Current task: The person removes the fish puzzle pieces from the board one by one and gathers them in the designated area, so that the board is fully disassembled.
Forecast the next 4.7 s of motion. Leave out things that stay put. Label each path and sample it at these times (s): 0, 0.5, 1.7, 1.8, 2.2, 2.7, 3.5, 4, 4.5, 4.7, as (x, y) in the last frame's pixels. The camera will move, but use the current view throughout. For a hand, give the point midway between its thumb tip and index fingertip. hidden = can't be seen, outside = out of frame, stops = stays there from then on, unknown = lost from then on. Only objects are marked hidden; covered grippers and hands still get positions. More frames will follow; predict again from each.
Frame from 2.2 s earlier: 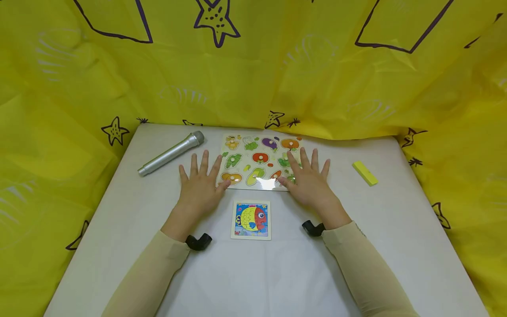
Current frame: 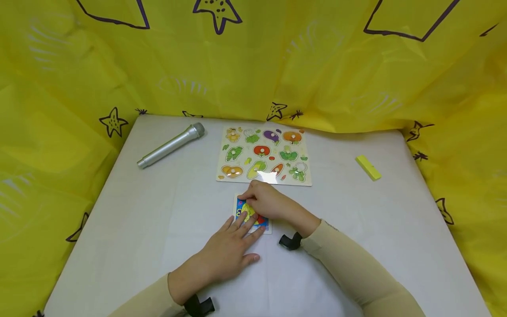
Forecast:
blue and yellow corner puzzle piece: (242, 203) (242, 203) (242, 203) (242, 203) (242, 203) (240, 204) (268, 196) (283, 197) stops
right hand: (246, 201) (246, 200) (246, 201) (246, 201) (245, 200) (243, 201) (271, 192) (285, 194) stops

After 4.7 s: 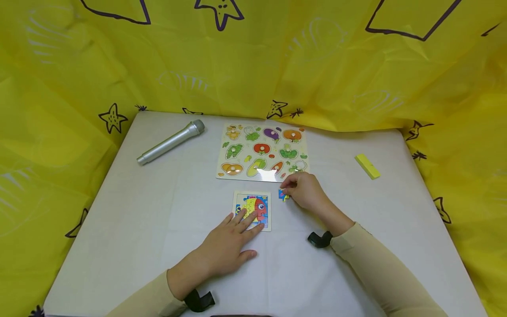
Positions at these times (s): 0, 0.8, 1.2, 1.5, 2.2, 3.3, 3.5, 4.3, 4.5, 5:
yellow, red and blue edge puzzle piece: (252, 200) (252, 200) (252, 200) (252, 200) (252, 199) (259, 195) (269, 194) (302, 195) stops
right hand: (286, 191) (263, 195) (252, 202) (253, 202) (253, 199) (264, 192) (273, 192) (308, 194) stops

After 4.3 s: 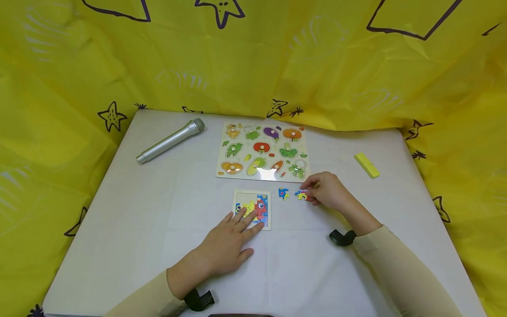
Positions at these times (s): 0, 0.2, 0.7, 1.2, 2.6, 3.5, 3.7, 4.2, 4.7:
blue and red corner puzzle piece: (262, 199) (262, 199) (262, 199) (262, 199) (262, 199) (285, 194) (305, 193) (325, 195) (326, 195)
right hand: (308, 193) (308, 193) (307, 192) (279, 195) (262, 199) (292, 193) (310, 192) (329, 194) (330, 194)

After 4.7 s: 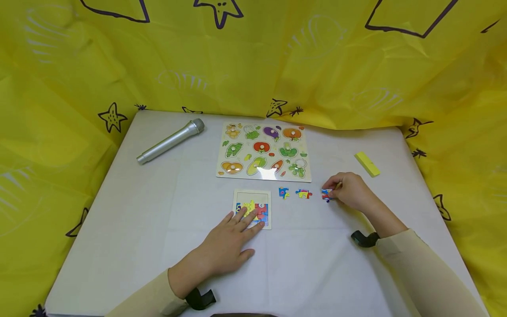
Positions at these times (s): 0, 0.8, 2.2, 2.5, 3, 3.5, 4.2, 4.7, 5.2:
fish tail puzzle piece: (239, 208) (239, 208) (239, 208) (239, 208) (241, 209) (241, 208) (240, 208) (254, 205) (279, 205)
right hand: (331, 193) (327, 190) (245, 202) (245, 205) (243, 207) (243, 205) (244, 203) (258, 202) (282, 201)

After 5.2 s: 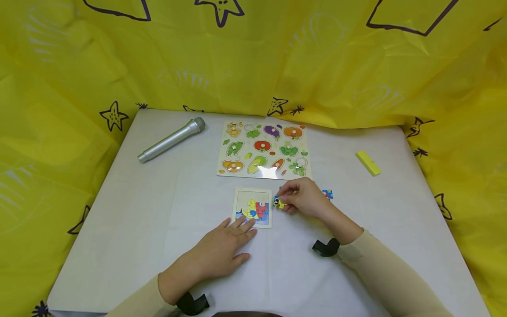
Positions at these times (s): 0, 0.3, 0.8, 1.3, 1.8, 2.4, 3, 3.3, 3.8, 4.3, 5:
yellow fish body puzzle piece: (252, 208) (252, 208) (252, 208) (252, 208) (252, 208) (252, 208) (252, 208) (252, 207) (253, 206) (253, 207) (264, 202)
right hand: (282, 200) (289, 202) (289, 206) (290, 205) (288, 202) (257, 203) (253, 210) (253, 210) (255, 205) (254, 207) (266, 200)

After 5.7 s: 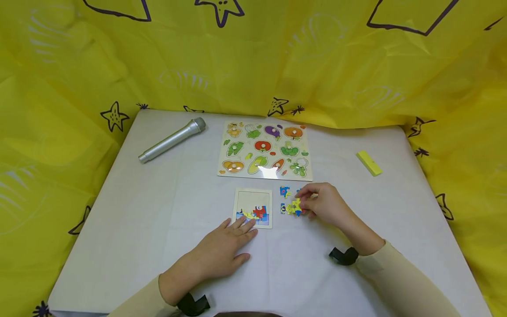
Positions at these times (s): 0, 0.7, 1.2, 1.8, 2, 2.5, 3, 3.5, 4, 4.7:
yellow fish body puzzle piece: (297, 206) (308, 209) stops
red fish face puzzle piece: (260, 211) (260, 211) (260, 211) (260, 211) (260, 211) (258, 211) (259, 210) (271, 207) (302, 203) (326, 208)
right hand: (301, 203) (312, 205) (312, 203) (274, 208) (263, 210) (260, 213) (260, 211) (273, 207) (306, 202) (330, 209)

